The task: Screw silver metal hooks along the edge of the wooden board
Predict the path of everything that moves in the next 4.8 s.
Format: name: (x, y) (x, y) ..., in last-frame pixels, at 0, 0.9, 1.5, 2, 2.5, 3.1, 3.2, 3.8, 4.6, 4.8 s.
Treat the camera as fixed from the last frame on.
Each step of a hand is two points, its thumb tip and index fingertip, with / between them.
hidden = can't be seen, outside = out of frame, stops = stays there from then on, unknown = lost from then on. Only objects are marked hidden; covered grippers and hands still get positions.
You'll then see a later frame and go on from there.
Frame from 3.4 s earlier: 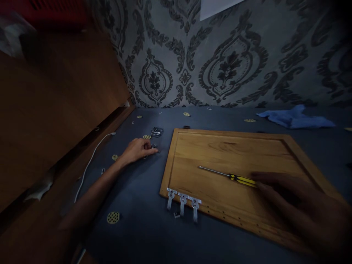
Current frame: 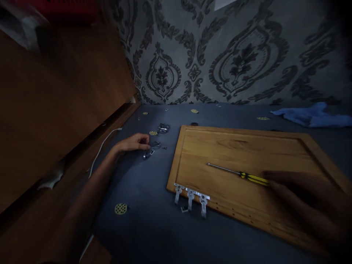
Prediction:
silver metal hook: (147, 154) (147, 154) (147, 154) (146, 154) (148, 158) (148, 159) (148, 160) (147, 176) (152, 189) (152, 189)
silver metal hook: (156, 144) (158, 138) stops
left hand: (152, 149)/(147, 149) (155, 138)/(154, 135) (153, 142)/(155, 142) (146, 149)/(148, 150) (144, 158)/(147, 155) (145, 160)/(144, 157) (145, 160)/(144, 158) (149, 172)/(150, 172) (156, 183)/(157, 185) (157, 183)/(157, 185)

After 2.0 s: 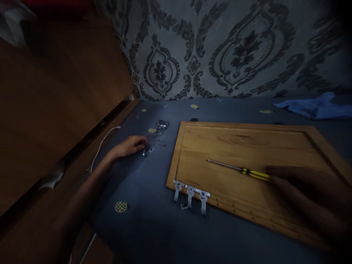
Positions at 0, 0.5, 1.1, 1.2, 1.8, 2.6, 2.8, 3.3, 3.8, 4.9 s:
silver metal hook: (145, 152) (148, 155) (148, 156) (147, 157) (147, 174) (152, 186) (152, 187) (152, 188) (177, 248) (220, 220)
left hand: (145, 146)/(148, 147) (143, 156)/(147, 152) (144, 158)/(144, 155) (144, 158)/(143, 156) (148, 170)/(149, 169) (156, 180)/(156, 182) (156, 180)/(157, 182) (156, 182)/(158, 185) (181, 226)/(183, 241) (196, 212)/(208, 186)

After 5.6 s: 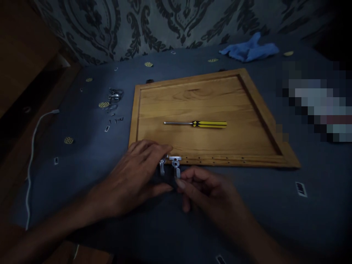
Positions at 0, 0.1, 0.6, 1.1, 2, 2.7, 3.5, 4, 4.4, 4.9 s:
left hand: (168, 182)/(175, 152) (169, 183)/(177, 153) (171, 182)/(179, 151) (171, 180)/(179, 150) (171, 177)/(178, 146) (168, 176)/(174, 143) (172, 178)/(175, 147) (171, 176)/(175, 145) (168, 176)/(172, 143) (171, 177)/(179, 147)
right hand: (171, 179)/(177, 189) (170, 178)/(177, 188) (170, 175)/(177, 184) (172, 175)/(180, 186) (201, 180)/(179, 164) (198, 178)/(175, 163) (196, 176)/(174, 163) (195, 174)/(174, 160) (195, 171)/(181, 161) (197, 170)/(181, 160)

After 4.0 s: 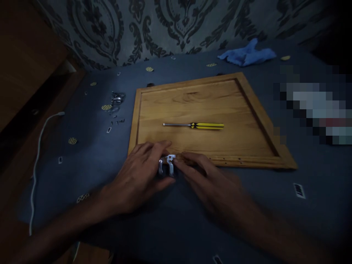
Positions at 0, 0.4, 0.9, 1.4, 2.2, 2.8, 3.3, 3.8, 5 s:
left hand: (169, 176)/(173, 145) (166, 176)/(170, 144) (170, 177)/(176, 148) (169, 176)/(176, 147) (170, 176)/(178, 149) (170, 178)/(176, 150) (169, 177)/(174, 147) (170, 176)/(175, 147) (107, 123)/(115, 122)
right hand: (193, 175)/(173, 161) (193, 171)/(179, 161) (195, 170)/(179, 160) (195, 172)/(176, 160) (194, 174)/(175, 164) (192, 175)/(176, 164) (193, 175)/(175, 165) (193, 176)/(175, 164) (199, 176)/(179, 167)

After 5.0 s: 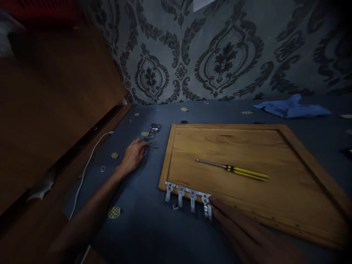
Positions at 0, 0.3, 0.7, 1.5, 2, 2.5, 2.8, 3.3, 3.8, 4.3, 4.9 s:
left hand: (143, 147)/(149, 146) (143, 148)/(147, 148) (144, 150)/(143, 152) (197, 175)/(199, 182) (215, 218)/(211, 194) (204, 221)/(214, 186) (200, 219)/(212, 182) (203, 219)/(204, 173) (197, 217)/(210, 180) (197, 217)/(213, 183) (201, 218)/(214, 186)

